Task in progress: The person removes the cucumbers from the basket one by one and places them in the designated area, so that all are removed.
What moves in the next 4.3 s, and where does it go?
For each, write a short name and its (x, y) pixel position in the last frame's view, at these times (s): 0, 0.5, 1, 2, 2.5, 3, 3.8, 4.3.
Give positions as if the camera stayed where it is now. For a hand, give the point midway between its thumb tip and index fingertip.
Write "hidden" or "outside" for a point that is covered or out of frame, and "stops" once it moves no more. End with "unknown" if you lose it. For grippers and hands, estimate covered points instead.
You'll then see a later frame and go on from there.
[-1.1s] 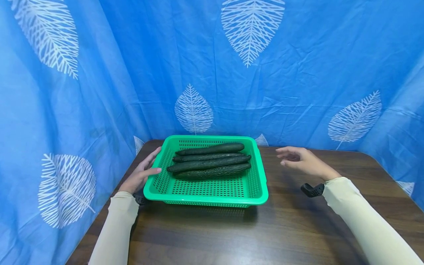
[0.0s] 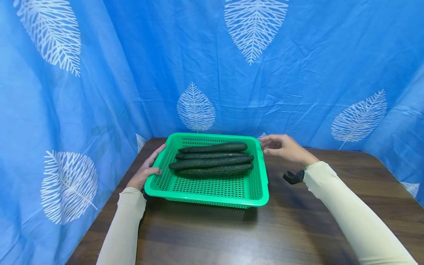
right hand: (263, 147) (254, 143) (244, 142) (227, 143) (223, 146) (216, 150) (217, 146) (218, 141)

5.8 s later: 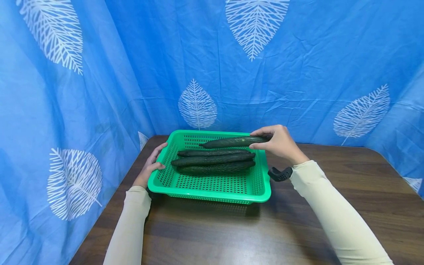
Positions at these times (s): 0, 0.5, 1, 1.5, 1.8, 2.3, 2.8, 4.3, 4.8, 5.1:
long dark green cucumber: (236, 141) (250, 146) (261, 152) (272, 155) (279, 155) (290, 154) (297, 152) (296, 161) (298, 165) (298, 168)
right hand: (251, 141) (265, 146) (277, 153) (288, 155) (296, 155) (305, 153) (313, 152) (310, 161) (304, 165) (302, 168)

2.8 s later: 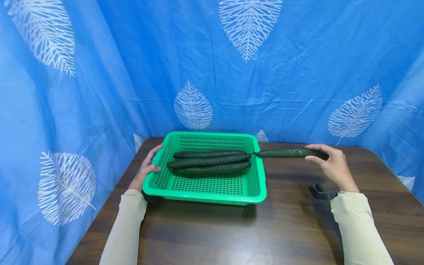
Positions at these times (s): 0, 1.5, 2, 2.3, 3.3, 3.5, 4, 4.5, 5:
long dark green cucumber: (292, 152) (291, 161) (293, 165) stops
right hand: (308, 152) (305, 161) (299, 165) (298, 168) (295, 161) (292, 160) (282, 158) (269, 158) (258, 156)

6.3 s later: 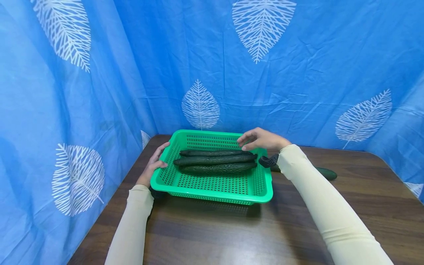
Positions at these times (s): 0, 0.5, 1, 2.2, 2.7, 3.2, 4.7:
long dark green cucumber: (215, 152) (215, 152) (215, 152) (214, 153) (214, 152) (213, 151) (226, 143)
right hand: (242, 145) (235, 143) (227, 147) (221, 152) (220, 153) (221, 150) (235, 143)

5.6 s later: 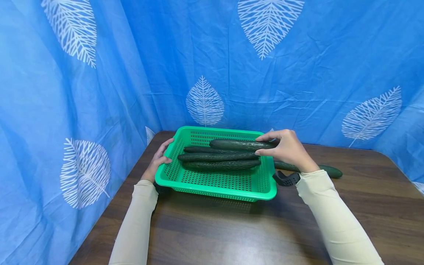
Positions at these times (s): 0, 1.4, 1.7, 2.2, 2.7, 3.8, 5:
long dark green cucumber: (245, 146) (276, 159) (282, 160) (296, 159) (306, 160) (303, 170) (305, 175)
right hand: (257, 148) (288, 162) (294, 163) (306, 162) (317, 163) (313, 173) (312, 176)

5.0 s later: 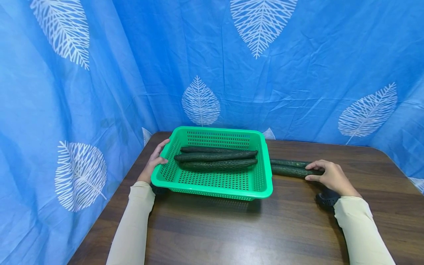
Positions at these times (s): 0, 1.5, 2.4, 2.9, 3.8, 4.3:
right hand: (308, 175) (286, 169) (269, 164) (260, 158) (238, 149) (230, 148)

